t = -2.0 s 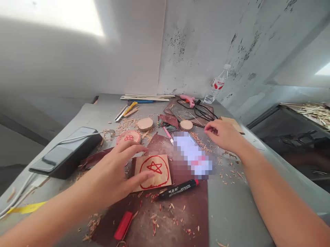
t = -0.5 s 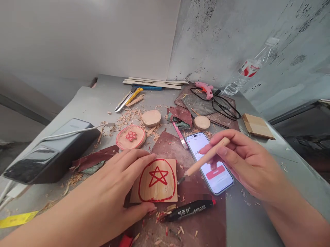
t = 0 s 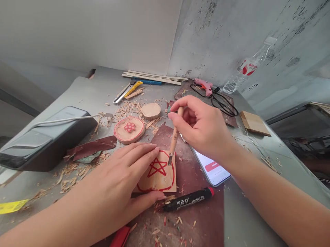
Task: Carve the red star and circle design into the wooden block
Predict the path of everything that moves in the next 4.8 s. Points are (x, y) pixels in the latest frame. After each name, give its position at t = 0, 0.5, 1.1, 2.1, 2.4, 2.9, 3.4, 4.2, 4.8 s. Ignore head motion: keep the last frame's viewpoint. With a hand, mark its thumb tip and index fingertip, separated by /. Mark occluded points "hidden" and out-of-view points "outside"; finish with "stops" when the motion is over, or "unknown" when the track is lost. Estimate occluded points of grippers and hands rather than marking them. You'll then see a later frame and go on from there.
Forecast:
wooden-handled carving chisel: (175, 137) (172, 135) (172, 133) (168, 155) (173, 142) (170, 144) (170, 159) (173, 136) hidden
left hand: (164, 188)/(160, 153) (163, 188)/(160, 152) (157, 186)/(161, 148) (163, 188)/(160, 153) (162, 190)/(159, 152) (163, 188)/(160, 153) (163, 192)/(159, 152) (162, 190)/(160, 153) (163, 188)/(159, 154)
right hand: (170, 113)/(172, 115) (167, 115)/(170, 118) (168, 113)/(168, 116) (163, 130)/(164, 132) (168, 120)/(169, 124) (165, 123)/(167, 127) (166, 135)/(165, 138) (169, 114)/(170, 118) (201, 111)/(193, 115)

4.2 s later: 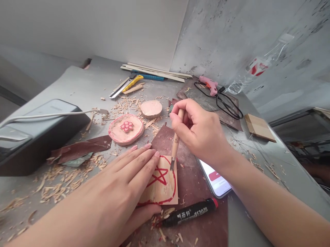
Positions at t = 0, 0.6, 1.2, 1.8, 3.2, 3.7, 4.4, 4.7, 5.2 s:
wooden block with red star and circle: (159, 180) (159, 180) (160, 180) (157, 180) (150, 195) stops
wooden-handled carving chisel: (176, 140) hidden hidden (204, 156) (189, 188) (185, 190) (180, 192) (177, 193) (177, 193)
left hand: (160, 201)/(159, 157) (162, 200)/(158, 158) (166, 203)/(155, 158) (157, 204)/(157, 160) (144, 234)/(157, 165) (136, 215)/(158, 161) (134, 218)/(159, 165) (132, 226)/(158, 161) (140, 218)/(160, 160)
right hand: (172, 115)/(173, 119) (209, 113)/(199, 117) (199, 150)/(213, 141) (199, 109)/(187, 126) (201, 191)/(184, 187) (201, 190)/(186, 209) (193, 188)/(183, 211) (193, 194)/(175, 194) (190, 195)/(179, 210)

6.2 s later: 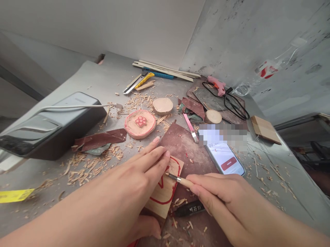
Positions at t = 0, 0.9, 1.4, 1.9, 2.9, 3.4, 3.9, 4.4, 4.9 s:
wooden block with red star and circle: (164, 187) (165, 186) (164, 186) (158, 183) (158, 182) (158, 182) (159, 183) (160, 182) (163, 183)
wooden-handled carving chisel: (187, 183) (192, 188) (199, 183) (196, 182) (191, 182) (191, 184) (190, 181) (189, 179) (188, 164)
left hand: (152, 213)/(171, 154) (164, 180)/(176, 181) (150, 172)/(161, 186) (142, 202)/(161, 148) (143, 214)/(155, 146) (144, 213)/(157, 146) (140, 210)/(158, 145) (143, 211)/(161, 147) (156, 222)/(163, 150)
right hand: (194, 182)/(190, 209) (213, 186)/(193, 203) (213, 185)/(193, 189) (219, 185)/(200, 200) (201, 183)/(191, 202) (195, 182)/(186, 203) (196, 181)/(187, 199) (197, 179)/(187, 199) (192, 163)/(190, 175)

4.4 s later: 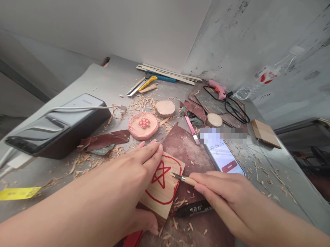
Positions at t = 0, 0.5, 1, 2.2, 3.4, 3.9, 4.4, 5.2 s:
wooden block with red star and circle: (161, 184) (165, 184) (167, 188) (169, 190) (169, 190) (168, 193) (171, 181) (175, 183)
wooden-handled carving chisel: (191, 181) (190, 166) (190, 181) (175, 179) (174, 181) (180, 186) (190, 187) (191, 190)
left hand: (144, 213)/(163, 148) (158, 224)/(166, 152) (137, 205)/(170, 167) (141, 199)/(163, 175) (141, 199)/(166, 177) (134, 198)/(175, 169) (171, 208)/(161, 190) (157, 207)/(170, 160)
right hand: (199, 181)/(189, 201) (194, 165)/(192, 177) (189, 175)/(207, 185) (172, 171)/(194, 160) (175, 170)/(196, 174) (182, 182)/(197, 194) (189, 187)/(203, 207) (196, 190)/(201, 203)

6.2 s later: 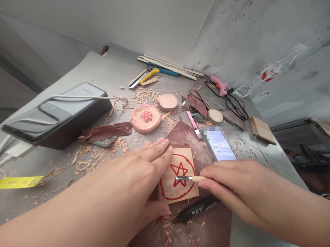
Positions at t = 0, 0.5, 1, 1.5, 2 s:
wooden-handled carving chisel: (196, 179) (192, 178) (187, 181) (198, 178) (190, 176)
left hand: (158, 194)/(174, 148) (154, 194)/(172, 151) (155, 196)/(174, 150) (155, 200)/(173, 149) (157, 197)/(172, 146)
right hand: (200, 178)/(202, 194) (196, 179)/(195, 185) (190, 182)/(196, 192) (202, 175)/(193, 178) (209, 177)/(184, 176)

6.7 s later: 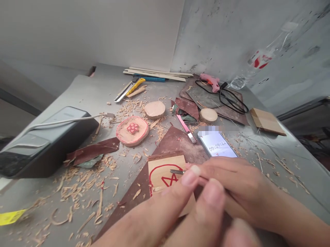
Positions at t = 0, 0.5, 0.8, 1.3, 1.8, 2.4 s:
wooden block with red star and circle: (169, 180) (169, 180) (169, 180) (171, 188) stops
wooden-handled carving chisel: (187, 174) (193, 168) (195, 167) (197, 204) (184, 207) (195, 205)
right hand: (201, 179)/(183, 175) (203, 172)/(188, 167) (204, 169)/(189, 164) (206, 205)/(191, 206) (194, 211)/(181, 208) (207, 212)/(192, 209)

